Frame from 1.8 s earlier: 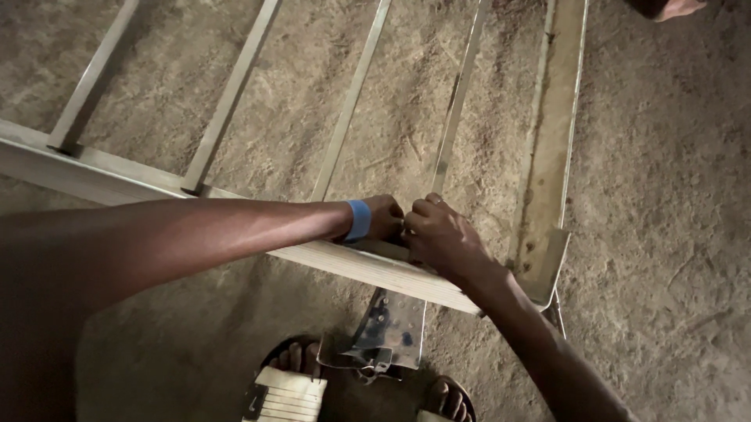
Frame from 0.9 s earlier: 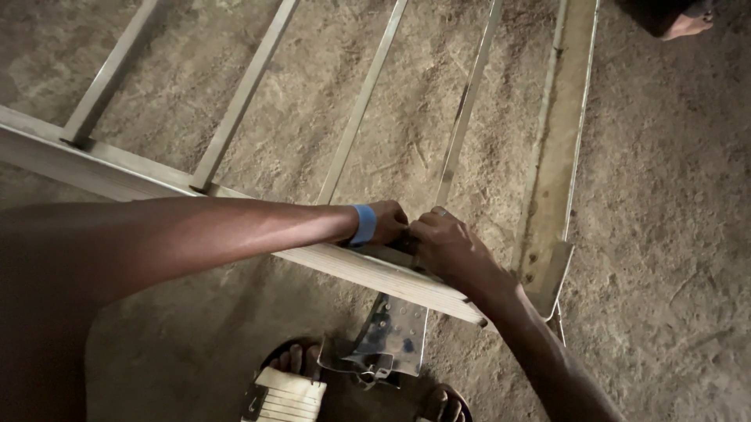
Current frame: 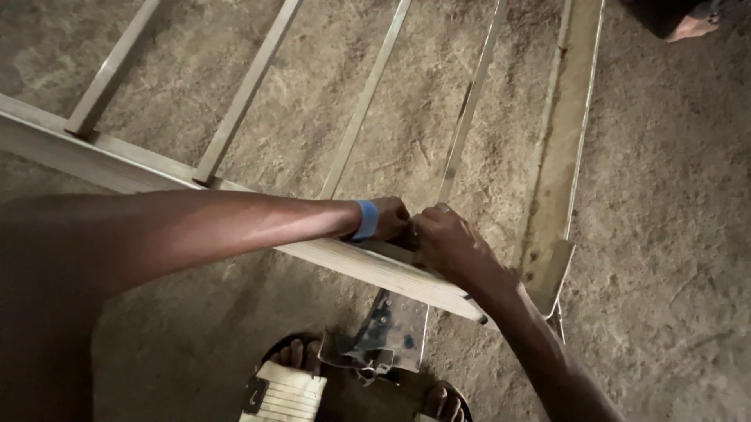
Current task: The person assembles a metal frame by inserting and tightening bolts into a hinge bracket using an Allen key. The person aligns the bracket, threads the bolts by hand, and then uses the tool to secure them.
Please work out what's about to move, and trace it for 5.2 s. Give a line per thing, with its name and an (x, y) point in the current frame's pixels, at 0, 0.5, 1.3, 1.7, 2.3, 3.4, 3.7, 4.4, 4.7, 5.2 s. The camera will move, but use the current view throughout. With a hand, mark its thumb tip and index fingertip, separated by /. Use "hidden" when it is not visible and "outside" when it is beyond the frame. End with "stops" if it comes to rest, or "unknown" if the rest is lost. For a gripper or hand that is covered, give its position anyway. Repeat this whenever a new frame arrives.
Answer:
left hand: (411, 231)/(402, 236) (409, 227)/(405, 232) (407, 225)/(402, 231) (408, 227)/(401, 233) (405, 225)/(405, 225) (406, 228)/(411, 221) stops
right hand: (415, 246)/(418, 235) (413, 237)/(413, 238) (417, 236)/(410, 226) (415, 229)/(409, 221) (414, 236)/(408, 227) (405, 237)/(411, 229) (403, 233)/(403, 226) (408, 234)/(409, 237) (405, 231)/(406, 230) (406, 235)/(405, 230)

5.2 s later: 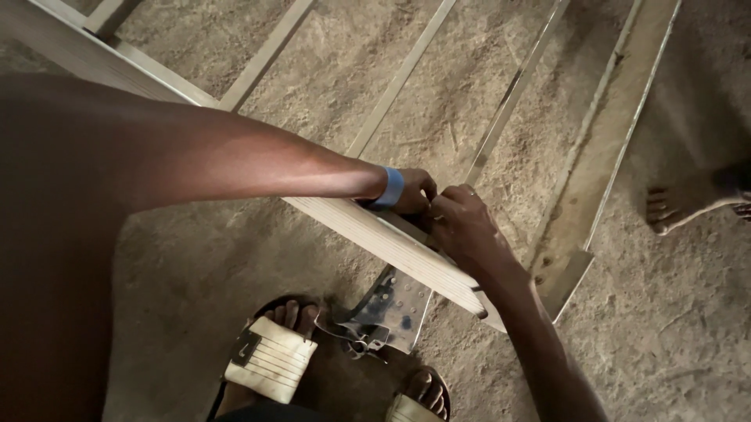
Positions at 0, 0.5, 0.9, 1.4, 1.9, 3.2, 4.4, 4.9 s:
right hand: (432, 219)/(432, 215) (430, 223)/(432, 213) (427, 223)/(433, 213) (427, 220)/(435, 207) (429, 216)/(436, 198) (426, 220)/(430, 190) stops

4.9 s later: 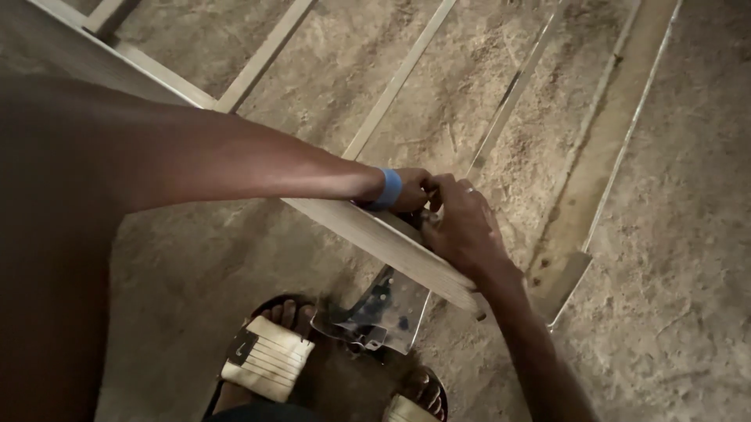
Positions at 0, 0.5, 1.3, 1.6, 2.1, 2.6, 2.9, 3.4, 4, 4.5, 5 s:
small metal bolt: hidden hidden hidden hidden hidden hidden hidden hidden hidden (543, 359) (498, 344)
left hand: (432, 199)/(436, 209) (427, 204)/(431, 209) (422, 206)/(429, 209) (423, 202)/(432, 201) (431, 201)/(432, 199) (428, 203)/(430, 200) (423, 212)/(427, 206) (443, 224)/(424, 228) (444, 257)/(434, 217) (509, 295)/(527, 279) (497, 356)/(516, 338)
right hand: (427, 214)/(432, 186) (423, 217)/(429, 184) (423, 214)/(428, 185) (427, 216)/(430, 194) (430, 224)/(436, 205) (430, 222)/(436, 215) (453, 217)/(458, 218) (584, 367)/(577, 362) (496, 348)/(501, 341) (556, 364)/(558, 352) (494, 357)/(496, 347)

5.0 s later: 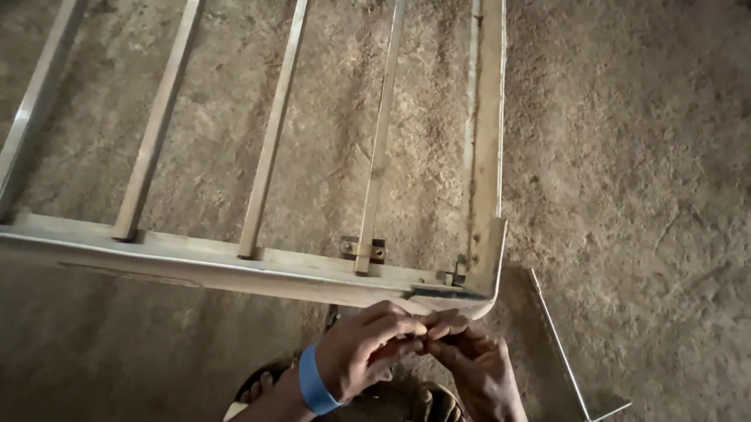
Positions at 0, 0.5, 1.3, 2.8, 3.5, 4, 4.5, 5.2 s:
small metal bolt: (422, 336) (417, 328) (414, 321) (413, 318) stops
left hand: (415, 353)/(422, 330) (403, 334)/(402, 327) (404, 319)/(401, 311) stops
right hand: (432, 346)/(433, 335) (423, 342)/(421, 328) (427, 330)/(418, 322) (425, 326)/(419, 320) (422, 327)/(417, 320) (423, 323)/(416, 308) (422, 326)/(417, 316) (422, 328)/(417, 319)

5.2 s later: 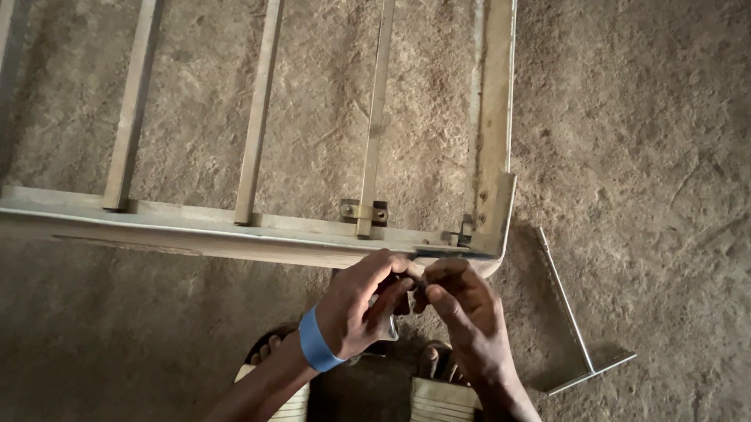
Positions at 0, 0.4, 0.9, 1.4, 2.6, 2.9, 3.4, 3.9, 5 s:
small metal bolt: (419, 281) (418, 282) (417, 281) (418, 282) (410, 275) (376, 221) (352, 154) hidden hidden
left hand: (407, 285)/(410, 275) (407, 285)/(410, 276) (406, 286)/(411, 274) (407, 286)/(409, 273) (399, 276)/(413, 268) (367, 227)/(379, 219) (349, 153)/(356, 156) (368, 201)/(371, 206) (368, 189)/(381, 200)
right hand: (429, 294)/(425, 284) (430, 292)/(423, 287) (432, 291)/(424, 287) (433, 292)/(429, 282) (441, 294)/(431, 287) (466, 266)/(456, 262) (460, 229)/(448, 224) (394, 199)/(396, 199) (392, 207)/(395, 206)

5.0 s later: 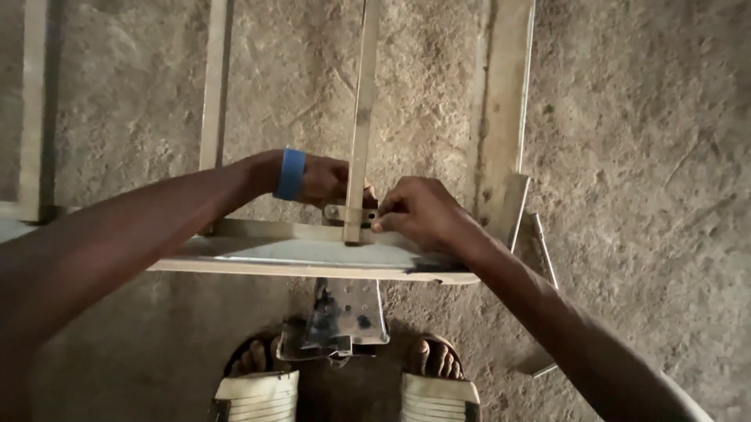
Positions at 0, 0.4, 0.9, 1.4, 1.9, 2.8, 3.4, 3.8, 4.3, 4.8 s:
left hand: (350, 202)/(364, 212) (356, 199)/(367, 210) (358, 199)/(367, 211) (365, 207)/(374, 214) (363, 206)/(374, 210) (364, 211)/(376, 214) (361, 209)/(375, 212) (368, 208)/(377, 212) (368, 212)/(378, 207) (372, 203)/(384, 201)
right hand: (378, 228)/(382, 225) (378, 227)/(382, 221) (387, 222)/(392, 225) (408, 224)/(410, 231) (398, 223)/(387, 198) (397, 227)/(376, 201) (395, 230)/(375, 203) (391, 231)/(380, 206) (383, 240)/(372, 217) (388, 235)/(380, 215)

